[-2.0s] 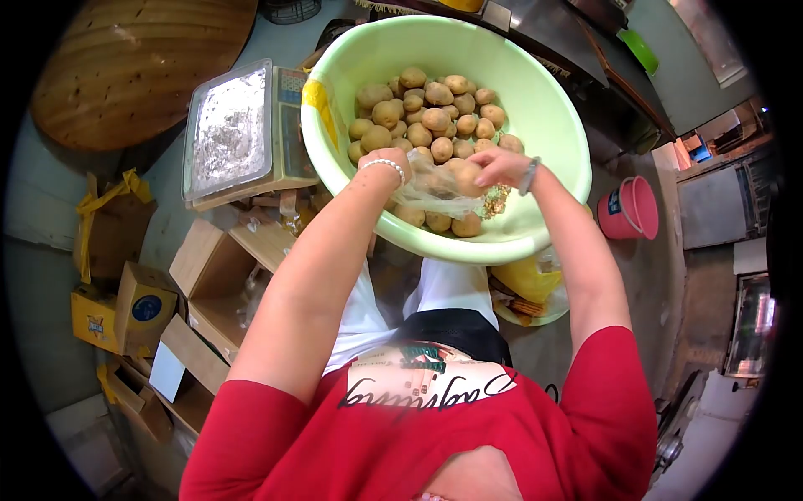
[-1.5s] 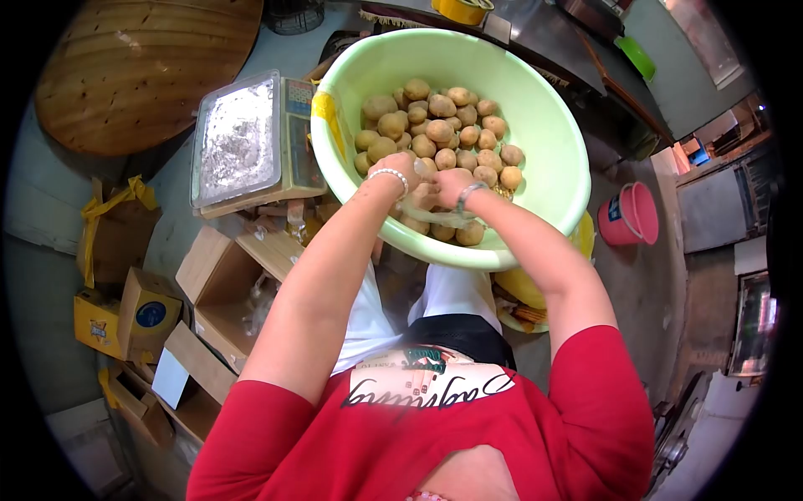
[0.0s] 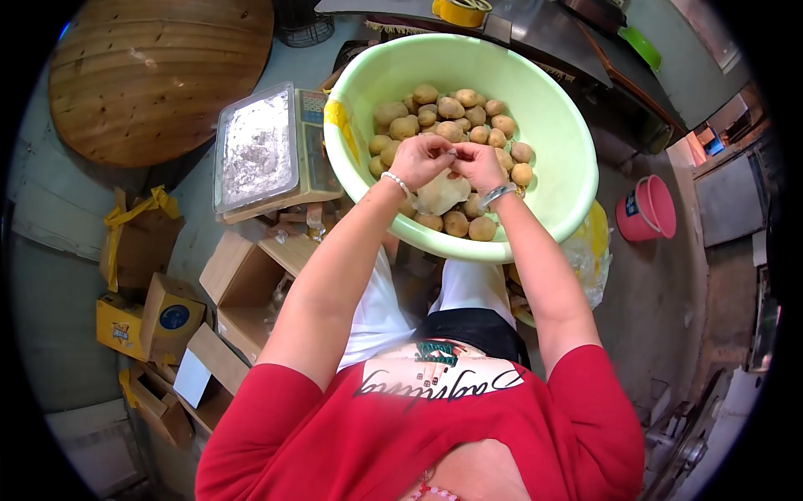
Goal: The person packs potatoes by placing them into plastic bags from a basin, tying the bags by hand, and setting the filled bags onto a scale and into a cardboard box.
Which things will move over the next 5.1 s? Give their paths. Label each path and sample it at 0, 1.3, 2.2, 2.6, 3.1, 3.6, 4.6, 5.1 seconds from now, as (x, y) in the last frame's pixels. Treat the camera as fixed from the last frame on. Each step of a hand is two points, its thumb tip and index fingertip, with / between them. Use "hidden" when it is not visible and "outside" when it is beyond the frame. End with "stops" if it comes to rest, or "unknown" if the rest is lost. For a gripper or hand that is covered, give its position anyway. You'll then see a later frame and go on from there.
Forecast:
clear plastic bag: (442, 189) (439, 191) (249, 129) (265, 136) (263, 151) stops
potato: (435, 198) (444, 196) (252, 138) (265, 129) stops
left hand: (451, 157)/(448, 153) (450, 170)/(449, 175) (236, 80)/(244, 84) (263, 158)/(265, 156) (288, 212)/(280, 189) (302, 230)/(292, 219) (351, 241)/(348, 238) (351, 241)/(347, 237)
right hand: (448, 162)/(444, 152) (468, 157)/(461, 141) (468, 155)/(464, 150) (460, 163)/(455, 158) (457, 169)/(452, 166) stops

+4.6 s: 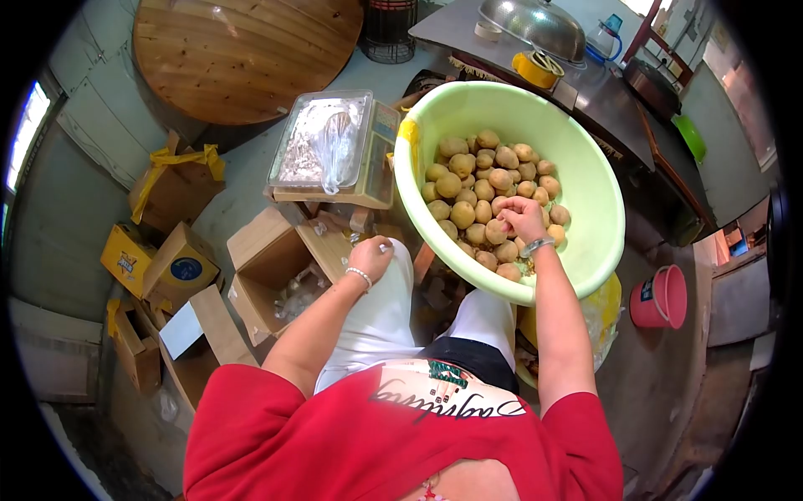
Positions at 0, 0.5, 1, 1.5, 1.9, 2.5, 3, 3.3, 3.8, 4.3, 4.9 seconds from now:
clear plastic bag: (335, 144) (335, 144) (335, 144) (335, 144) (331, 141) (334, 136) (336, 131) (383, 121) (486, 232) (487, 215) (487, 225)
potato: (338, 125) (338, 125) (338, 125) (338, 125) (338, 125) (339, 124) (338, 143) (378, 146) (484, 239) (476, 223) (482, 234)
left hand: (390, 249)/(388, 245) (391, 249)/(387, 245) (374, 238)/(372, 234) (335, 174)/(318, 174) (343, 171)/(322, 173) (319, 161)/(318, 159) (324, 103)/(323, 109) (389, 55)/(393, 60) (485, 193)/(485, 200) (485, 187)/(477, 192) (505, 204)/(512, 186)
right hand: (504, 211)/(499, 207) (503, 211)/(499, 207) (501, 213)/(496, 209) (500, 214)/(496, 211) (500, 215)/(496, 212) (501, 216)/(497, 214) (500, 224)/(494, 223) (505, 211)/(502, 205) (481, 225)/(479, 216) (514, 192)/(505, 198) (507, 197)/(494, 206)

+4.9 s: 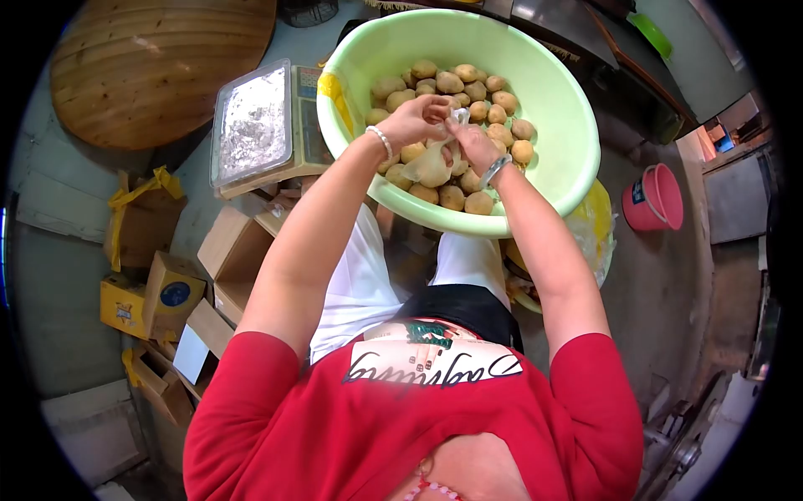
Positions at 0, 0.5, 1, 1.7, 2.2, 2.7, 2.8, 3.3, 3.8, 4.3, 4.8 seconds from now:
clear plastic bag: (433, 160) (429, 163) (421, 167) (431, 157) (343, 136) (243, 255) (252, 260) (267, 266) (279, 282) hidden hidden
potato: (432, 170) (427, 172) (417, 173) (385, 163) (348, 152) (243, 267) (254, 269) hidden hidden hidden hidden
left hand: (445, 132)/(451, 111) (430, 133)/(436, 134) (419, 146)/(421, 143) (431, 145)/(423, 147) (334, 105)/(340, 104) (240, 232)/(243, 235) (246, 239)/(248, 243) (261, 258)/(261, 257) (302, 291)/(300, 288) (284, 261)/(283, 259) (304, 199)/(304, 195)
right hand: (447, 124)/(436, 137) (440, 141)/(437, 138) (443, 145)/(444, 143) (443, 136)/(442, 134) (445, 133)/(445, 136) (441, 141)/(441, 143) (441, 143)/(442, 146) (442, 153)/(443, 156) (444, 159)/(445, 162) stops

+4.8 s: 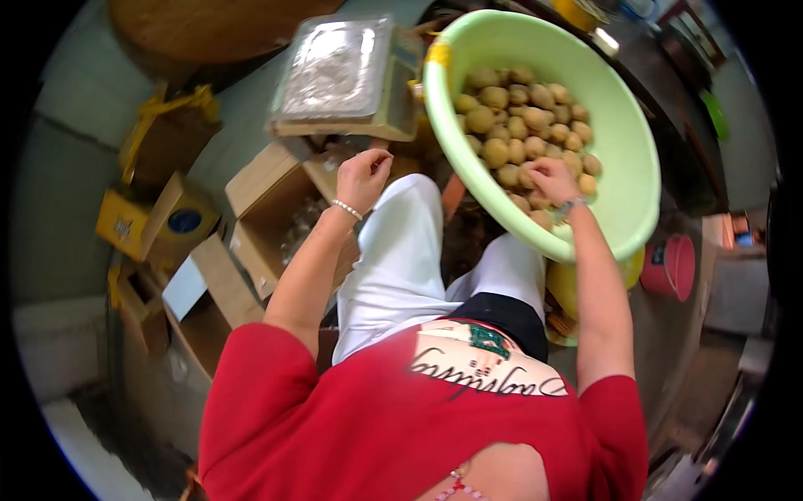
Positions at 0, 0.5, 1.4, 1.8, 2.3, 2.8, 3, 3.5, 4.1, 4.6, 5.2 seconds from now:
bunch of clear plastic bags: hidden hidden hidden hidden hidden hidden (618, 279) (618, 279) (638, 278) (612, 278) (614, 283)
left hand: (387, 162)/(387, 158) (300, 214)/(303, 212) (324, 234)/(322, 226) (320, 199)/(323, 199) (314, 218)/(311, 221) (311, 218)/(309, 221) (301, 209)/(302, 212) (320, 244)/(320, 243) (327, 194)/(330, 192) (408, 189)/(414, 186) (541, 306)/(547, 303)
right hand: (530, 173)/(529, 175) (521, 174)/(522, 177) (524, 180)/(524, 182) (522, 178)/(522, 184) (520, 173)/(520, 174) (575, 176)/(569, 175) (654, 225)/(649, 221) (620, 297)/(624, 291) (654, 282)/(648, 283) (607, 291)/(608, 287) (604, 285)/(604, 284)

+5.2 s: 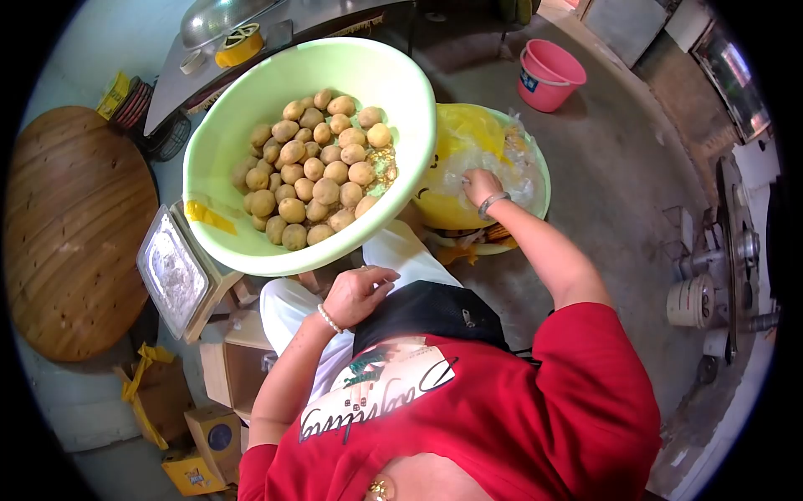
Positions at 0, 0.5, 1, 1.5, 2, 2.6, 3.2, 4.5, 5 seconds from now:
bunch of clear plastic bags: (464, 173) (460, 173) (458, 173) (469, 158) (455, 142) (441, 133) (450, 186) hidden hidden
clear plastic bag: hidden hidden hidden hidden hidden (370, 180) (362, 185) (327, 182) (324, 205)
left hand: (388, 287)/(393, 278) (364, 296)/(366, 287) (351, 299)/(354, 290) (341, 302)/(344, 293) (370, 288)/(362, 253) (356, 203)/(353, 188) (357, 202)/(352, 193) (285, 228)/(281, 212) (288, 213)/(292, 206)
right hand: (464, 183)/(466, 181) (427, 185)/(430, 180) (477, 158)/(475, 156) (486, 141)/(478, 135) (467, 96)/(461, 93) (453, 72)/(443, 69) (450, 189)/(450, 183) (355, 126)/(348, 124) (323, 140)/(317, 135)

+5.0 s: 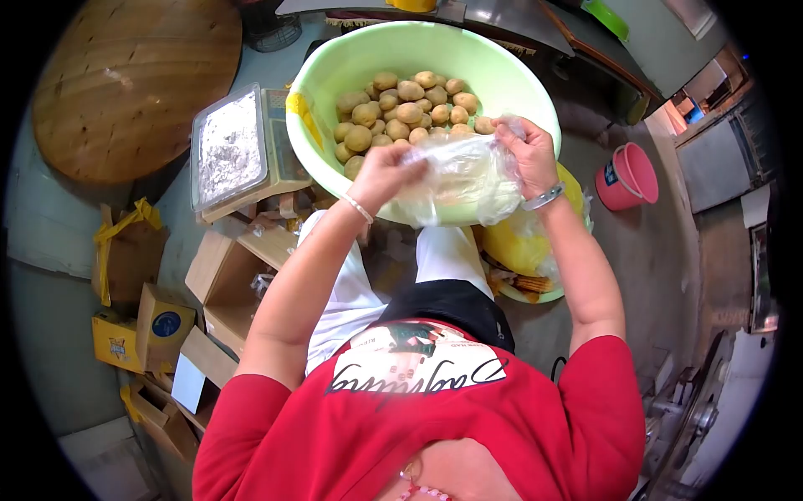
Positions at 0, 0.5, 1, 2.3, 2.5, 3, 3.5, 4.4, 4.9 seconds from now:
clear plastic bag: (462, 178) (421, 170) (430, 178) (418, 177) (416, 176) (418, 175) (414, 188) (412, 176) (414, 156)
potato: hidden hidden (417, 118) (417, 118) (411, 117) (418, 111) (406, 175) stops
left hand: (424, 164)/(425, 160) (392, 136)/(399, 141) (404, 166)/(397, 144) (404, 160)/(390, 166) (395, 152)/(386, 160) (382, 150)/(378, 156) (382, 156)/(376, 156) (379, 145)/(376, 147) (385, 132)/(386, 128)
right hand: (500, 129)/(495, 122) (441, 143)/(440, 113) (430, 141)/(427, 136) (409, 118)/(401, 98) (404, 122)/(399, 103) (406, 104)/(406, 98) (401, 175)/(392, 162) (429, 162)/(437, 163) (443, 121)/(437, 120)

